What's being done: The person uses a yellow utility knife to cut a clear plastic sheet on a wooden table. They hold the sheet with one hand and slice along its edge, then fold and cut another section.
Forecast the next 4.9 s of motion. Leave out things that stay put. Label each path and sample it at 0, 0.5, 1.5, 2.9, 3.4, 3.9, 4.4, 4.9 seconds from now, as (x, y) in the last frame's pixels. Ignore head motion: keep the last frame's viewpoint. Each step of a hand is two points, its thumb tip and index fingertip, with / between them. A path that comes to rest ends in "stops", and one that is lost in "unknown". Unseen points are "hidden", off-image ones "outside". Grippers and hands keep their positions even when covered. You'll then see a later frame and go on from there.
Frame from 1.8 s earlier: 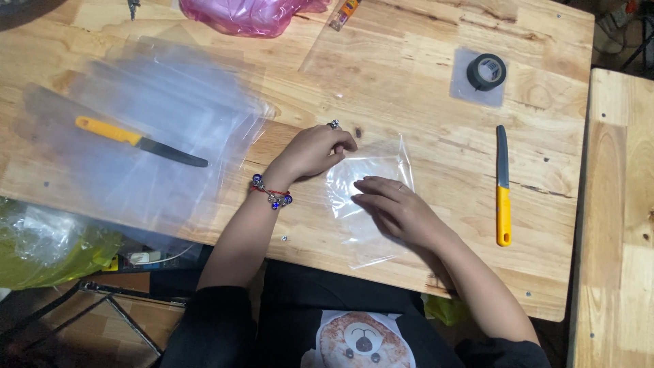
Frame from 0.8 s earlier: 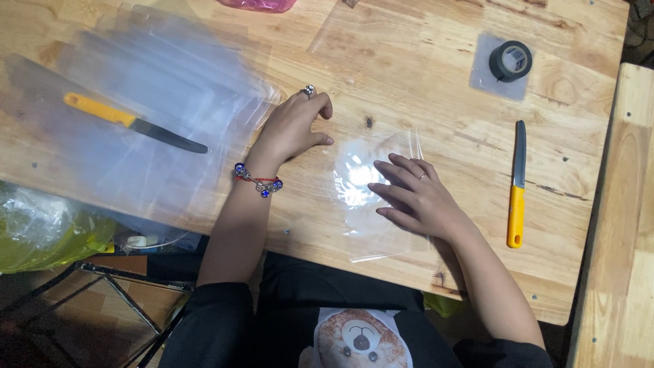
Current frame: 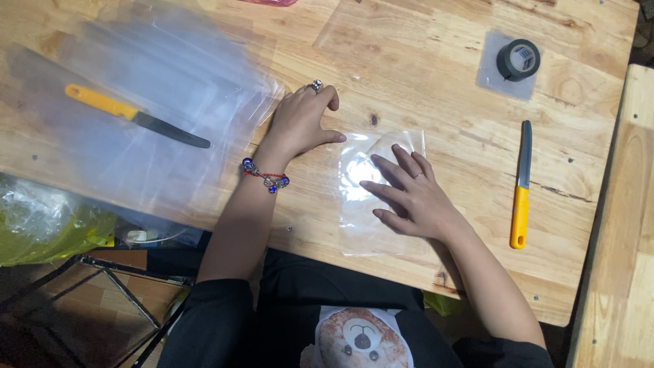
left hand: (340, 142)/(333, 110) (393, 197)/(385, 194) (343, 186)/(363, 138) (362, 176)/(363, 140) (408, 148)/(410, 136) (374, 146)/(377, 148) (422, 187)/(430, 182) (415, 201)/(427, 173)
right hand: (375, 214)/(363, 187) (376, 213)/(369, 191) (375, 213)/(366, 187) (426, 198)/(428, 163) (424, 209)/(428, 151) (423, 212)/(425, 141) stops

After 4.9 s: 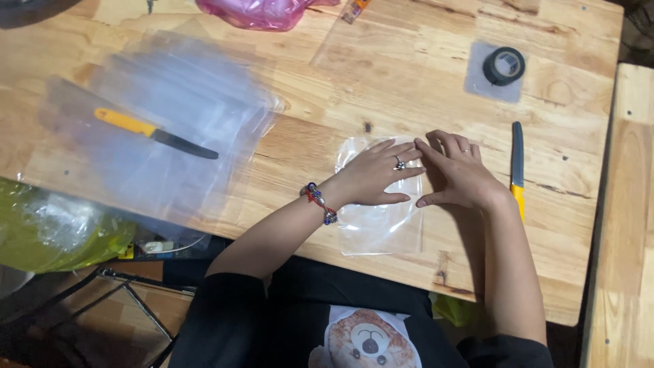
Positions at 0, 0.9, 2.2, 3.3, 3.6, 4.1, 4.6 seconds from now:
yellow-handled knife: (517, 184) (517, 184) (517, 184) (517, 184) (513, 179) (466, 271) (442, 273)
clear plastic sheet: (380, 196) (380, 197) (375, 180) stops
left hand: (409, 200)/(420, 173) (402, 220)/(421, 165) (403, 184)/(415, 135) (423, 200)/(417, 127) (427, 194)/(416, 129) (420, 204)/(414, 131) (421, 204)/(415, 130)
right hand: (419, 211)/(417, 142) (422, 246)/(434, 185) (423, 221)/(418, 196) (508, 193)/(539, 165) (509, 189)/(516, 165) (469, 297)/(469, 269) (447, 295)/(443, 270)

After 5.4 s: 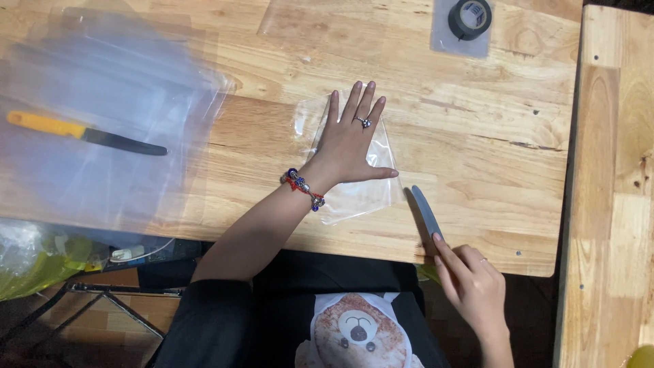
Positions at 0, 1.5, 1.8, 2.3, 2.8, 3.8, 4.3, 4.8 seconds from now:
yellow-handled knife: (436, 238) (420, 241) (437, 246) (423, 242) (405, 233) (405, 214) stops
left hand: (397, 176)/(384, 98) (398, 175)/(383, 98) (398, 175)/(384, 98) (398, 175)/(384, 97) (398, 175)/(384, 98) (395, 179)/(387, 124) (395, 194)/(383, 133) (397, 197)/(394, 133)
right hand: (441, 256)/(437, 236) (427, 260)/(420, 240) (444, 266)/(438, 246) (431, 260)/(426, 242) (408, 250)/(403, 230) (407, 234)/(404, 218) (406, 233)/(405, 216) (406, 224)/(410, 205)

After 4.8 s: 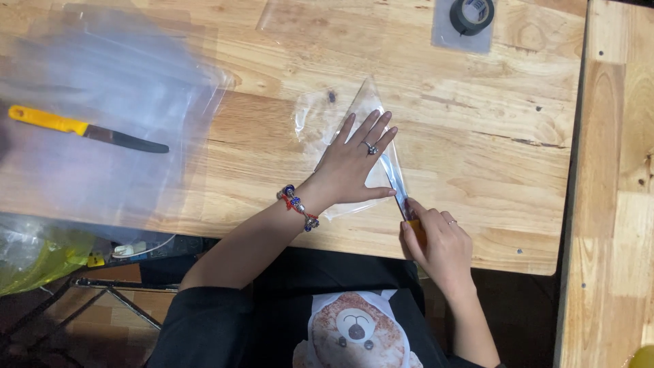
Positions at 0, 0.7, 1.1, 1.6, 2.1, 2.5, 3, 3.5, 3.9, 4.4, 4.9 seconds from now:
yellow-handled knife: (408, 213) (410, 208) (407, 202) (410, 201) (412, 204) (416, 206) (419, 209) (451, 210) (432, 210) (410, 189) (414, 195)
left hand: (396, 194)/(393, 130) (396, 196)/(394, 130) (395, 197)/(394, 130) (397, 197)/(393, 129) (396, 198)/(393, 130) (396, 198)/(393, 130) (396, 196)/(392, 129) (394, 189)/(392, 129) (395, 190)/(392, 129) (401, 179)/(393, 129) (392, 173)/(392, 125)
right hand: (405, 222)/(409, 203) (405, 221)/(419, 190) (403, 215)/(407, 201) (406, 209)/(408, 204) (409, 215)/(412, 209) (413, 219)/(417, 211) (416, 220)/(419, 213) (446, 220)/(452, 208) (431, 220)/(433, 212) (409, 203)/(409, 194) (419, 214)/(421, 191)

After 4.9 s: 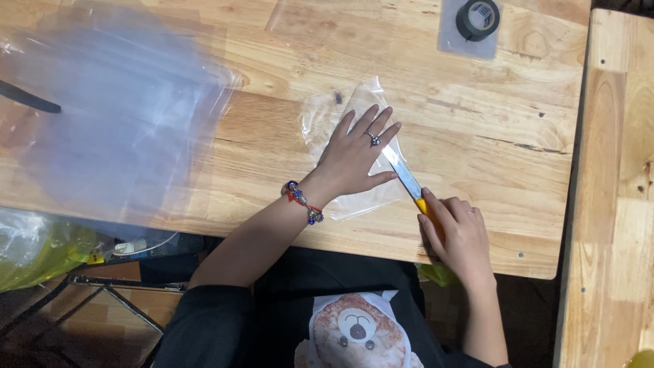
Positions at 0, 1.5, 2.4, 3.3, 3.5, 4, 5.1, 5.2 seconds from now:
yellow-handled knife: (418, 197) (408, 183) (453, 190) (405, 168) (406, 165) (399, 155) (395, 144) (395, 144)
left hand: (397, 175)/(397, 127) (397, 177)/(397, 121) (395, 171)/(393, 117) (403, 160)/(394, 114) (389, 137)/(392, 112) (387, 142)/(384, 96) (391, 146)/(387, 92) unknown
right hand: (423, 216)/(425, 193) (411, 198)/(419, 196) (451, 206)/(462, 203) (409, 183)/(416, 176) (407, 180)/(416, 176) (402, 172)/(409, 168) (397, 159)/(405, 160) (397, 160)/(405, 161)

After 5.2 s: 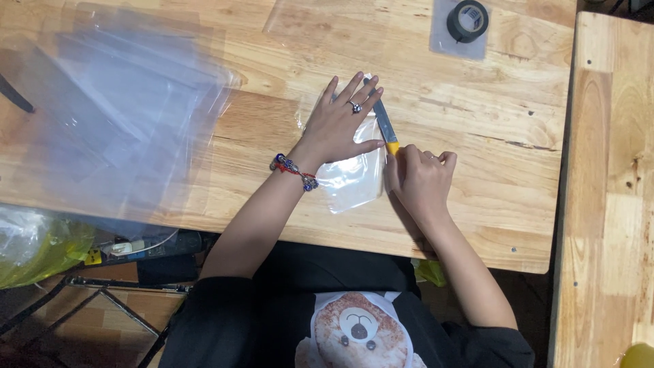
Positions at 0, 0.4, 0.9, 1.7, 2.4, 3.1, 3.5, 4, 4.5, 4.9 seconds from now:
yellow-handled knife: (391, 141) (395, 147) (397, 155) (389, 127) (416, 103) (432, 126) stops
clear plastic piece: hidden hidden hidden hidden hidden (324, 136) (305, 106) outside outside outside
right hand: (393, 157)/(401, 158) (397, 162)/(407, 162) (399, 171)/(408, 171) (388, 142)/(399, 143) (419, 119)/(432, 124) (433, 126)/(444, 108) (364, 136)/(366, 131) outside outside outside

